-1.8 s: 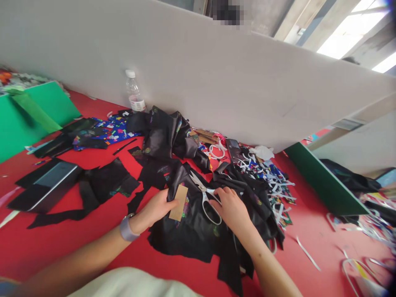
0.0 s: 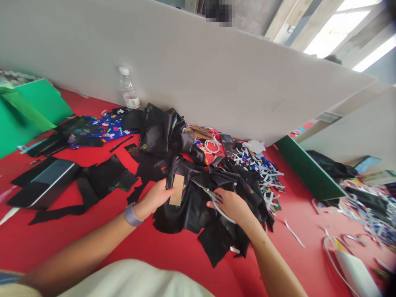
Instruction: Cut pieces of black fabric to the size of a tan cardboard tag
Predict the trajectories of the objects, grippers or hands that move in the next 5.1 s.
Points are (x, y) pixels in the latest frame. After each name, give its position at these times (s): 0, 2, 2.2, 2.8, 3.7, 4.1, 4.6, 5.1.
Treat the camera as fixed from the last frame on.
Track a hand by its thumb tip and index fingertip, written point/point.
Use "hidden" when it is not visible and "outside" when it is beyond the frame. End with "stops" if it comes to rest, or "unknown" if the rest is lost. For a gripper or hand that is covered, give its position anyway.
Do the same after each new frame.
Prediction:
white-handled scissors: (212, 196) outside (202, 295) (198, 275) (197, 282) (196, 281) (194, 284) (196, 286)
tan cardboard tag: (177, 190) (174, 193) (174, 192) (173, 193) (172, 194) (171, 199) stops
left hand: (179, 188)/(181, 182) (177, 199)/(178, 185) (176, 198)/(178, 184) (175, 199)/(177, 185) (176, 200)/(178, 186) (151, 194)/(151, 179) (175, 239)/(174, 240) (173, 237)/(172, 244)
right hand: (209, 203)/(215, 200) (207, 287)/outside (210, 267)/outside (205, 245)/(184, 275) (205, 252)/(182, 281) (204, 253)/(181, 280) (203, 254)/(183, 288) (204, 258)/(185, 291)

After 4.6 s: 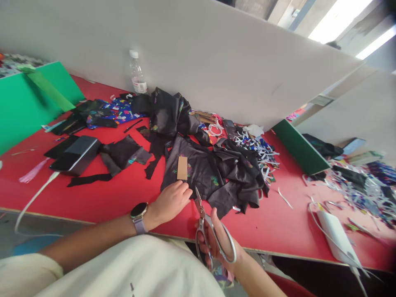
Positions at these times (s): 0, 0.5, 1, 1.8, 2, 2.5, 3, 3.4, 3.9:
white-handled scissors: (207, 224) (208, 225) (210, 230) (210, 232) (210, 232) (208, 233) (207, 232) stops
right hand: (212, 206)/(197, 229) (213, 208)/(199, 231) (215, 212)/(202, 237) (215, 215)/(203, 243) (215, 215)/(204, 246) (212, 216)/(203, 248) (213, 216)/(201, 247) (212, 214)/(200, 243) (210, 214)/(200, 243)

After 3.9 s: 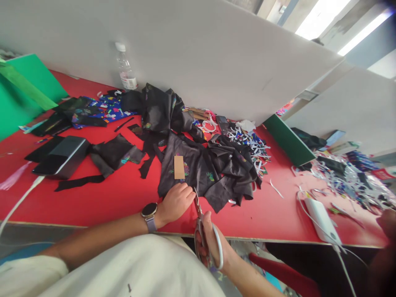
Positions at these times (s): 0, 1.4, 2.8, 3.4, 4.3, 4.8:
white-handled scissors: (203, 224) (204, 222) (205, 218) (207, 216) (205, 213) (205, 214)
right hand: (207, 209)/(198, 238) (208, 206)/(200, 236) (208, 205)/(202, 234) (209, 204)/(204, 232) (207, 201)/(203, 228) (207, 201)/(202, 226)

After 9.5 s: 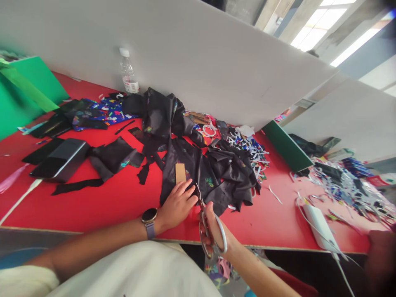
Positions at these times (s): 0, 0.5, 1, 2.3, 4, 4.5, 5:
left hand: (192, 201)/(194, 202) (193, 202)/(194, 203) (192, 202)/(194, 203) (192, 202)/(195, 204) (187, 176)/(185, 174) (188, 178)/(186, 176) (190, 181)/(186, 175)

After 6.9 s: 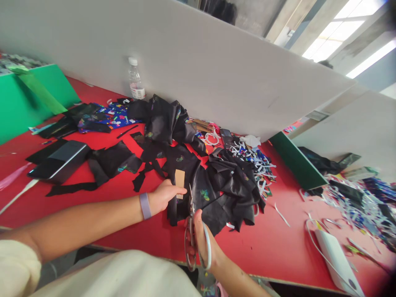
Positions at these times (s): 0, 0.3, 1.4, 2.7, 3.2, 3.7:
white-handled scissors: (193, 221) (193, 222) (195, 222) (195, 215) stops
right hand: (198, 206)/(185, 227) (199, 207)/(185, 228) (203, 209)/(189, 232) (204, 201)/(187, 220) (203, 199)/(187, 217) (204, 201)/(188, 217)

